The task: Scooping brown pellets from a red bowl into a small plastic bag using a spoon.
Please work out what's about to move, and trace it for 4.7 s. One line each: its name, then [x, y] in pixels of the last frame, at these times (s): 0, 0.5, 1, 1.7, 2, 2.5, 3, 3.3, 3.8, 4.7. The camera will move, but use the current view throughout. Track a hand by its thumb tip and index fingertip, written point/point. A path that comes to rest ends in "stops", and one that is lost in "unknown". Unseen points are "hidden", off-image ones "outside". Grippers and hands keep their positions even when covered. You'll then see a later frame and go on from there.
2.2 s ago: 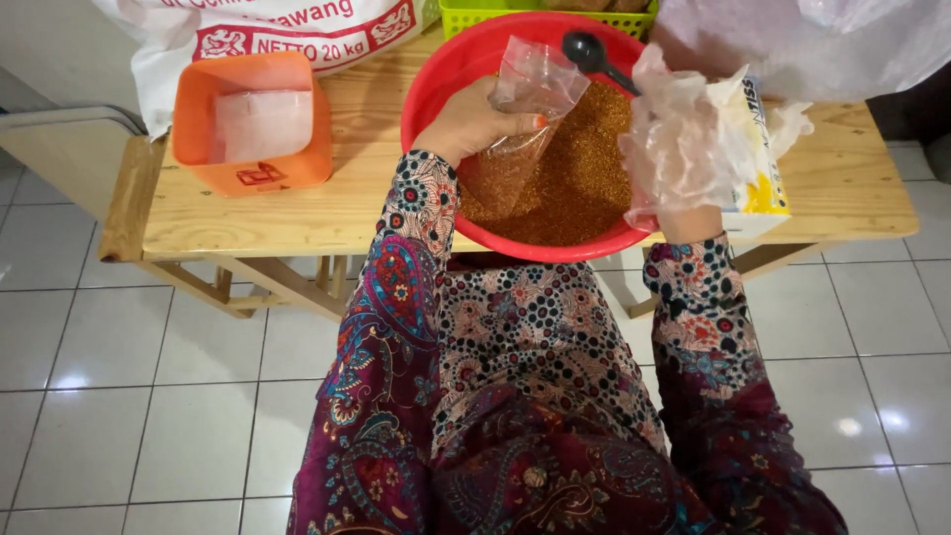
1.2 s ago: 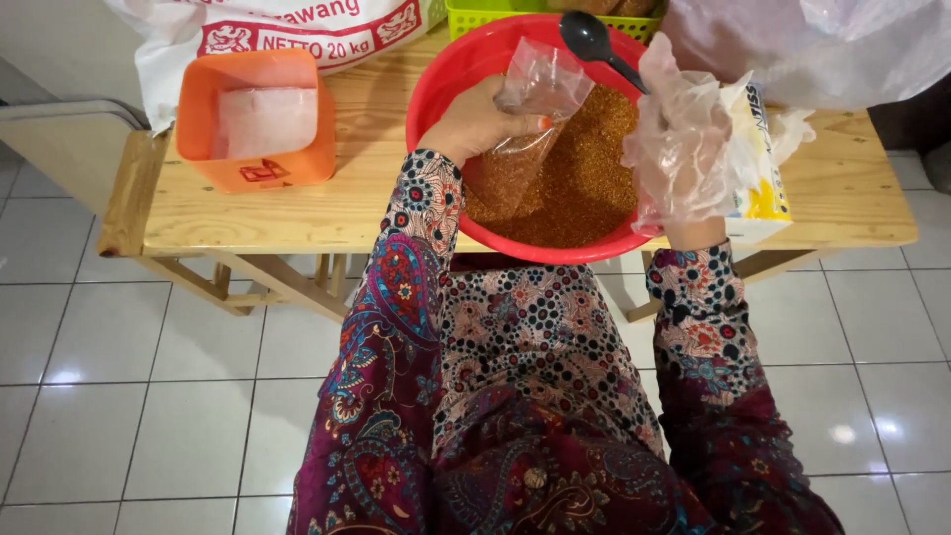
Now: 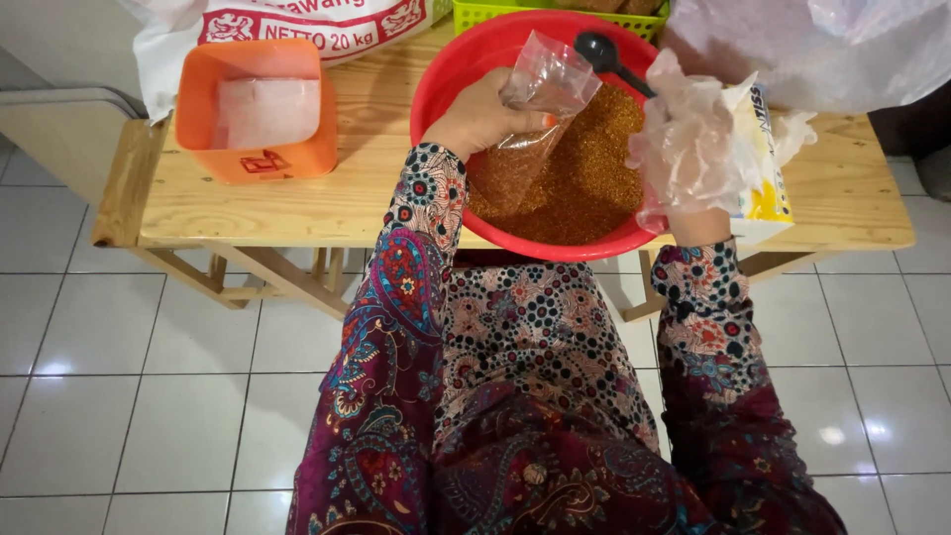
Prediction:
black plastic spoon: [618, 68] [612, 95] [615, 59] [624, 54] [622, 51] [605, 109] [618, 50] [600, 122] [631, 51] [626, 83]
left hand: [552, 124]/[527, 81] [552, 126]/[529, 84] [552, 125]/[527, 83] [551, 125]/[511, 71] [550, 125]/[508, 73] [555, 125]/[512, 73] [553, 123]/[513, 79] stops
right hand: [671, 109]/[668, 71] [700, 118]/[647, 102] [696, 122]/[687, 122] [700, 141]/[692, 122] [677, 97]/[668, 121] [698, 120]/[649, 108] [663, 106]/[662, 111] [703, 155]/[636, 117] [663, 149]/[665, 127] [712, 144]/[685, 113]

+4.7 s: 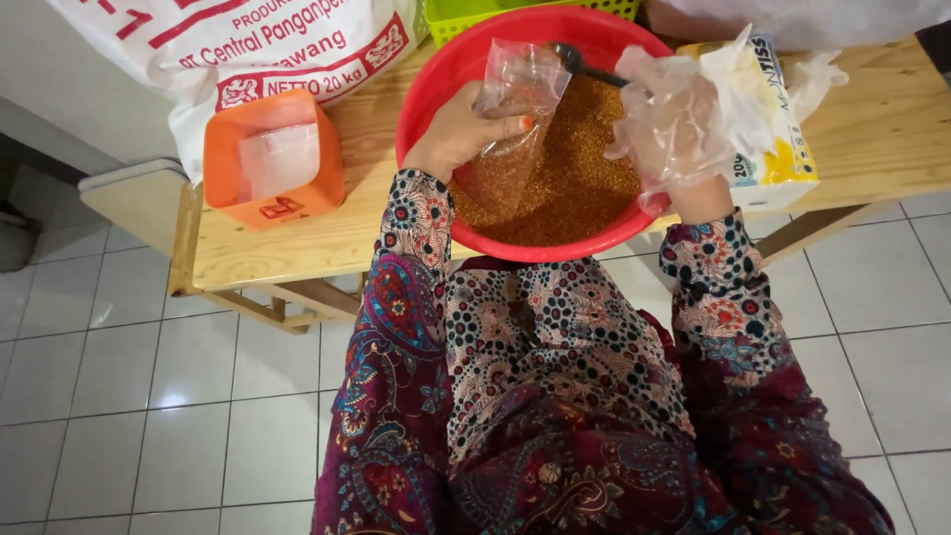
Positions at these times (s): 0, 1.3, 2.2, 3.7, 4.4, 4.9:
black plastic spoon: [590, 71] [582, 43] [590, 46] [587, 53] [585, 39] [583, 71]
left hand: [531, 125]/[496, 87] [531, 125]/[500, 87] [534, 124]/[495, 81] [532, 125]/[498, 83] [532, 127]/[496, 81] [519, 152]/[506, 95]
right hand: [693, 116]/[655, 90] [647, 93]/[643, 102] [694, 98]/[673, 105] [702, 101]/[649, 69] [648, 69]/[625, 75] [633, 133]/[639, 99]

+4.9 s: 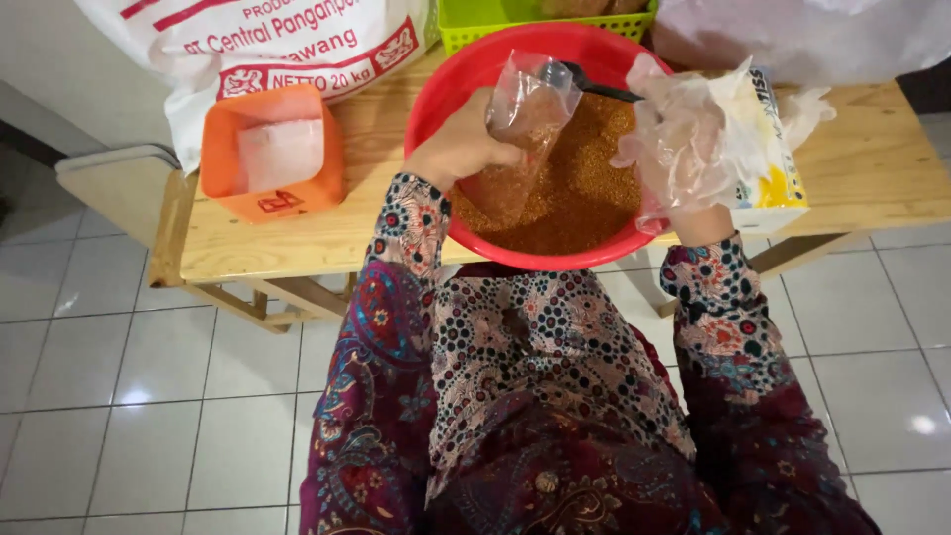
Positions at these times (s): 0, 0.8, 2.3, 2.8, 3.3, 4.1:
black plastic spoon: [591, 86] hidden [573, 155] [601, 161] [579, 144] [586, 116]
small clear plastic bag: [519, 134] [503, 148] [507, 141] [512, 133] stops
left hand: [525, 160]/[514, 104] [491, 119]/[502, 94] [523, 198]/[507, 102] [521, 182]/[502, 121] [520, 176]/[490, 114] [521, 172]/[490, 110]
right hand: [636, 150]/[644, 117] [604, 102]/[595, 93] [558, 93]/[546, 112] [605, 136]/[607, 134] [586, 137]/[588, 142] [592, 137]/[593, 151]

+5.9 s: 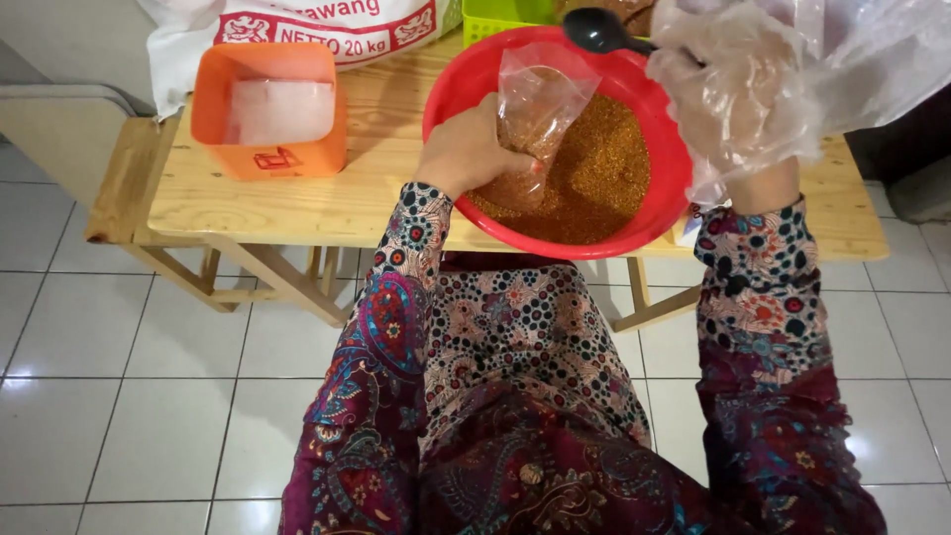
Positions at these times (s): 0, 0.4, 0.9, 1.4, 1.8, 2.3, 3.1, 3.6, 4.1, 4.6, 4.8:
black plastic spoon: [627, 42] [592, 135] [630, 56] [617, 111] [614, 124] [643, 56] [595, 123] [599, 93] [632, 43] [591, 127] [589, 122]
right hand: [748, 66]/[720, 62] [597, 119]/[594, 141] [722, 82]/[687, 76] [671, 72]/[661, 76] [633, 109]/[632, 128] [733, 88]/[719, 87] [654, 110]/[652, 107] [657, 99]/[646, 90] [697, 79]/[708, 81] [581, 128]/[577, 139] [592, 124]/[588, 133]

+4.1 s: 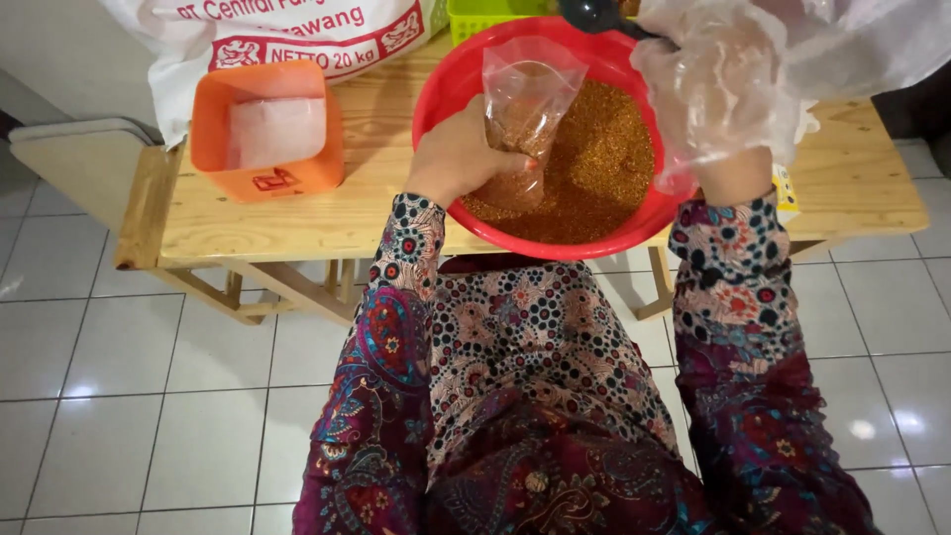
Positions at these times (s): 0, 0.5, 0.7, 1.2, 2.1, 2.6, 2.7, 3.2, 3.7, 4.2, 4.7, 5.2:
black plastic spoon: [620, 24] [586, 114] [584, 109] [582, 40] [592, 66] [594, 74] [588, 115] [595, 57] [598, 88] [595, 90] [624, 29] [606, 102]
right hand: [693, 55]/[705, 56] [576, 117]/[573, 128] [587, 111]/[584, 121] [620, 66]/[602, 39] [615, 80]/[609, 90] [632, 67]/[616, 49] [625, 78]/[613, 70] [635, 77]/[624, 79] [622, 68]/[617, 65] [621, 67]/[613, 96] [657, 45]/[658, 61] [650, 74]/[640, 81]

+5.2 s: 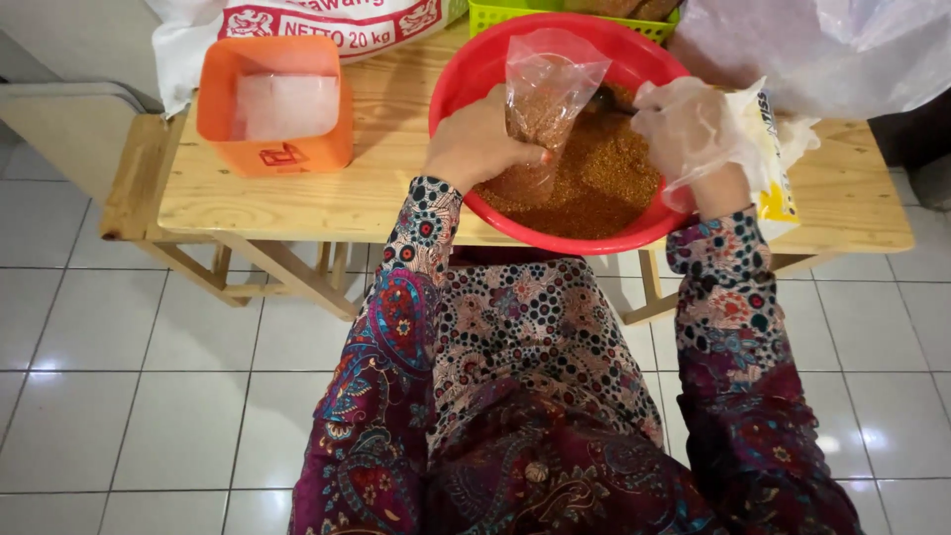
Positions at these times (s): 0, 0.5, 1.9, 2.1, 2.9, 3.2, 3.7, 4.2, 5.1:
black plastic spoon: [621, 104] [636, 41] [627, 66] [602, 125] [651, 47] [600, 126] [642, 35] [600, 132] [613, 105]
right hand: [667, 79]/[656, 86] [682, 50]/[672, 78] [683, 60]/[689, 90] [665, 79]/[671, 98] [769, 116]/[716, 76] [677, 98]/[652, 86] [736, 66]/[710, 63] [771, 52]/[709, 75] [711, 30]/[710, 20]

